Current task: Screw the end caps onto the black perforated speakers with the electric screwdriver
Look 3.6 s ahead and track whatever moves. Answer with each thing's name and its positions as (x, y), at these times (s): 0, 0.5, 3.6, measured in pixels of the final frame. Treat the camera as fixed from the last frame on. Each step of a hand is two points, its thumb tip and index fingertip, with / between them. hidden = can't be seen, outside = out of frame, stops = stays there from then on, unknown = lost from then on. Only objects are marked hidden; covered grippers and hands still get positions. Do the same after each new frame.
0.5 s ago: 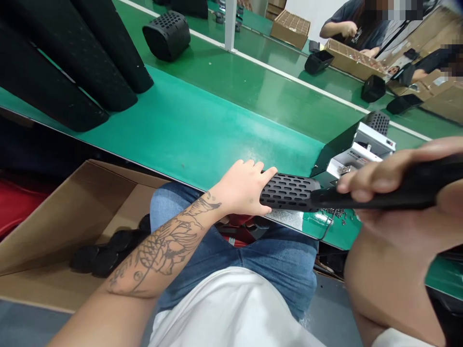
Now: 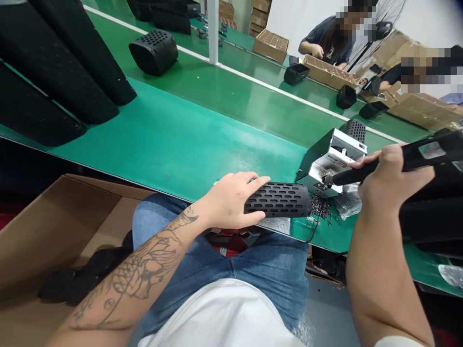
black electric screwdriver: (402, 160) (367, 204) (261, 175)
black perforated speaker: (269, 200) (267, 198) (268, 108)
black perforated speaker: (153, 52) (153, 52) (178, 55)
left hand: (259, 213)/(267, 180) (242, 222)/(241, 177) (183, 77)/(155, 57)
right hand: (376, 147)/(381, 154) (391, 201)/(357, 178) (258, 176)/(246, 182)

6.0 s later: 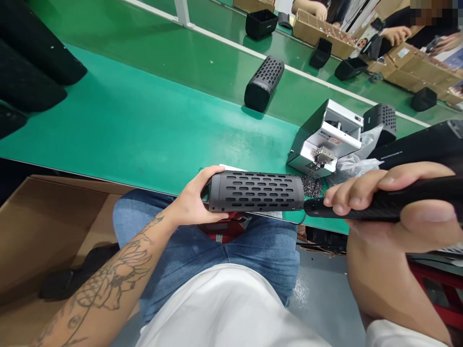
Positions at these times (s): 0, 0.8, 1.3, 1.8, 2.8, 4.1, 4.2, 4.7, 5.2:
black electric screwdriver: (394, 201) (391, 204) (410, 131) (389, 195) (332, 187) hidden hidden hidden (250, 190)
black perforated speaker: (255, 192) (255, 192) (252, 187) (252, 187) (248, 187) (253, 187) (250, 188) stops
right hand: (425, 208)/(387, 190) (409, 216)/(385, 193) (381, 121)/(380, 129) (453, 195)/(402, 164) (292, 197)/(293, 185) unknown

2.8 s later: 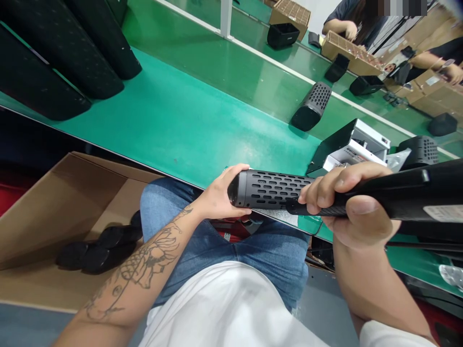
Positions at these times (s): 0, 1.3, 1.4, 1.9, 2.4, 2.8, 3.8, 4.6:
black electric screwdriver: (387, 197) (446, 216) hidden (331, 188) (328, 187) (455, 160) hidden (439, 224)
left hand: (249, 210)/(249, 168) (250, 210)/(250, 168) (252, 211)/(251, 168) (256, 214)/(254, 168) (255, 211)/(254, 167) (259, 229)/(241, 194) (291, 211)/(289, 179) (291, 211)/(290, 179)

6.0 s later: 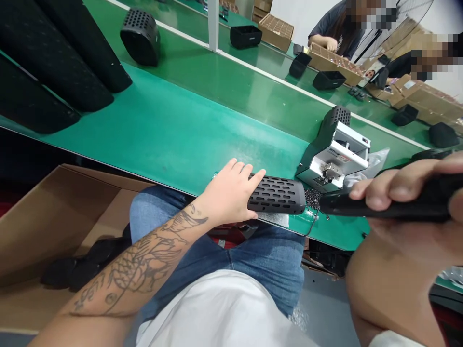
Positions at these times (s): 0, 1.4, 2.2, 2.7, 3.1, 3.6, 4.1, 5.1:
black electric screwdriver: (409, 200) (373, 193) (327, 186) (290, 180) (282, 166) (282, 172) (363, 180) (291, 169)
black perforated speaker: (263, 194) (266, 195) (269, 194) (262, 192) (262, 191) (261, 191) (264, 198) (254, 89)
left hand: (255, 213)/(263, 173) (257, 211)/(262, 176) (240, 215)/(249, 164) (245, 216)/(244, 172) (246, 216)/(246, 173) (247, 215)/(245, 174) (240, 220)/(244, 168) (248, 95)/(235, 80)
right hand: (444, 181)/(435, 170) (362, 186)/(363, 177) unknown

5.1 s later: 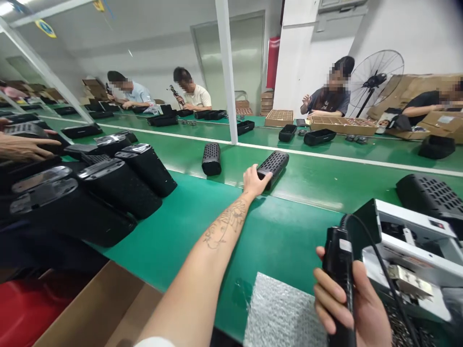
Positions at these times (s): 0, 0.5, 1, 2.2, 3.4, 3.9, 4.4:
black electric screwdriver: (339, 284) (423, 303) outside hidden hidden outside hidden
black perforated speaker: (271, 170) (302, 231) stops
black perforated speaker: (211, 159) (213, 157) (249, 218) (305, 346) outside outside outside
left hand: (266, 175)/(253, 166) (218, 161)/(211, 162) (230, 246)/(219, 209) outside/(263, 282) outside/(267, 286) outside/(269, 290) outside/(270, 286)

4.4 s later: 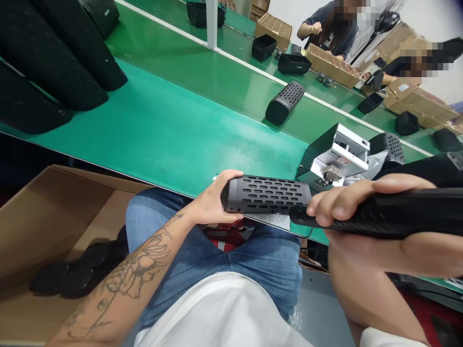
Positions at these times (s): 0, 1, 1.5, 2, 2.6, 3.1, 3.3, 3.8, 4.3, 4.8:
black electric screwdriver: (394, 214) (371, 206) (412, 156) (385, 165) (301, 194) (291, 197) (310, 201) (396, 155) outside (424, 214)
black perforated speaker: (266, 197) (265, 196) (266, 196) (267, 196) (262, 196) (258, 198) (255, 197) (249, 203) (258, 191) (261, 192)
left hand: (241, 215)/(243, 175) (242, 216)/(244, 176) (238, 213)/(242, 177) (242, 216)/(244, 176) (245, 219)/(247, 177) (241, 219)/(243, 179) (241, 217)/(239, 177) (252, 258)/(272, 257) (271, 213)/(286, 182) (273, 214)/(287, 182)
right hand: (452, 229)/(379, 189) (380, 230)/(329, 191) (408, 136)/(388, 150) unknown

